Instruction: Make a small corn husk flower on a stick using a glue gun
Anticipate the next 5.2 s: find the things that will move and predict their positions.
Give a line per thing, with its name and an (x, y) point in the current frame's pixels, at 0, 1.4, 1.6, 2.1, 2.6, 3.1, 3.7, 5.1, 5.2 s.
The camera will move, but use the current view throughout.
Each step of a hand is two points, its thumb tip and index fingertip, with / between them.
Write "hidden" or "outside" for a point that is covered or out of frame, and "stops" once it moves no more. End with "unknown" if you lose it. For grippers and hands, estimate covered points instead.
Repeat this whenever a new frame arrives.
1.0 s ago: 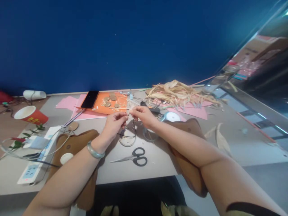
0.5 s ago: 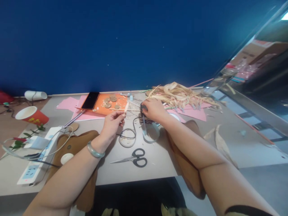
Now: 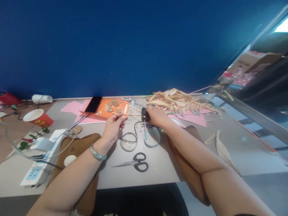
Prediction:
black hot glue gun: (145, 114) (139, 109) (139, 109) (139, 109) (139, 110) (139, 110) (140, 109) stops
small corn husk petal piece: (126, 110) (123, 107) (124, 107) (124, 108) (124, 108) (124, 108) (125, 108) (131, 113) (132, 113)
left hand: (127, 115)/(124, 115) (124, 113)/(123, 114) (125, 113)/(124, 114) (125, 113)/(124, 114) (125, 113)/(124, 114) (125, 113)/(124, 114) (125, 113)/(125, 114) (132, 117)/(131, 121) (133, 118)/(131, 121)
right hand: (148, 120)/(148, 110) (138, 115)/(138, 115) (138, 116)/(135, 114) (138, 116)/(136, 115) (138, 116)/(136, 115) (138, 116)/(135, 114) (139, 115)/(135, 113) (134, 117)/(131, 116) (134, 117)/(131, 117)

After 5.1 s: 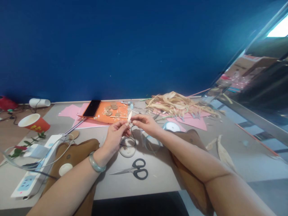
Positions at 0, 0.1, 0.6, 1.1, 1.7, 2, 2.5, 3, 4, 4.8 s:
small corn husk petal piece: (130, 118) (131, 118) (130, 119) (129, 119) (129, 119) (129, 119) (129, 119) (129, 118) (128, 118) (101, 103)
left hand: (131, 122)/(130, 125) (132, 123)/(130, 126) (132, 123)/(130, 126) (131, 123)/(129, 126) (132, 123)/(129, 126) (131, 123)/(129, 126) (131, 123)/(129, 126) (131, 122)/(129, 126) (129, 122)/(128, 125) (105, 109)/(103, 110)
right hand: (132, 122)/(129, 120) (132, 122)/(130, 122) (131, 122)/(131, 124) (131, 124)/(130, 123) (131, 125)/(130, 122) (131, 125)/(130, 122) (131, 126)/(130, 122) (132, 125)/(130, 120) (132, 124)/(128, 118) (128, 140)/(131, 141)

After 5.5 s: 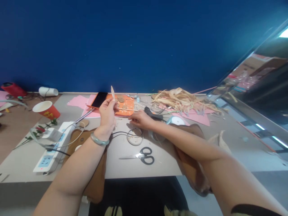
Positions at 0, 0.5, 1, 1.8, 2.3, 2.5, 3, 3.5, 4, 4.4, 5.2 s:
small corn husk petal piece: (113, 94) (114, 94) (117, 95) (122, 98) (127, 104) (129, 105) (130, 105) stops
left hand: (116, 98)/(114, 100) (117, 99)/(116, 101) (119, 100)/(118, 102) (124, 103)/(122, 104) (130, 108)/(126, 109) stops
right hand: (130, 122)/(128, 120) (119, 118)/(120, 119) (126, 112)/(128, 114) (127, 119)/(127, 117) (133, 109)/(133, 106) (133, 108)/(134, 106) (134, 107)/(133, 111) (132, 108)/(133, 113) (132, 110)/(133, 114) (132, 110)/(136, 114) (134, 108)/(134, 113)

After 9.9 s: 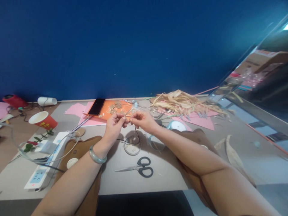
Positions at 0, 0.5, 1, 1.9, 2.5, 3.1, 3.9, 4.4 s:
left hand: (128, 116)/(124, 118) (130, 117)/(125, 118) (130, 118)/(126, 118) (129, 118)/(128, 119) (130, 119)/(129, 119) (132, 120)/(131, 119) (131, 118)/(130, 122) (130, 117)/(129, 123)
right hand: (128, 119)/(131, 121) (129, 120)/(131, 120) (129, 118)/(130, 119) (128, 118)/(130, 119) (130, 116)/(132, 117) (130, 116)/(133, 117) (129, 117)/(132, 118) (130, 116)/(136, 117)

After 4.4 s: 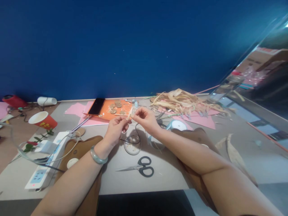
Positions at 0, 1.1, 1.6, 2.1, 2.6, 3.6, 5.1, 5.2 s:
black hot glue gun: (159, 122) (159, 122) (159, 122) (148, 119) (143, 105) (131, 113) hidden (131, 114)
small corn husk petal piece: (130, 113) (131, 114) (125, 113) (117, 108) (110, 104) (118, 106) stops
left hand: (130, 117)/(129, 122) (130, 117)/(129, 121) (127, 115)/(126, 120) (119, 112)/(119, 116) (112, 107)/(112, 111) (118, 111)/(117, 115) stops
right hand: (130, 116)/(136, 116) (130, 116)/(131, 119) (135, 112)/(134, 111) (151, 123)/(152, 119) (148, 111)/(146, 104) (132, 118)/(137, 125) unknown

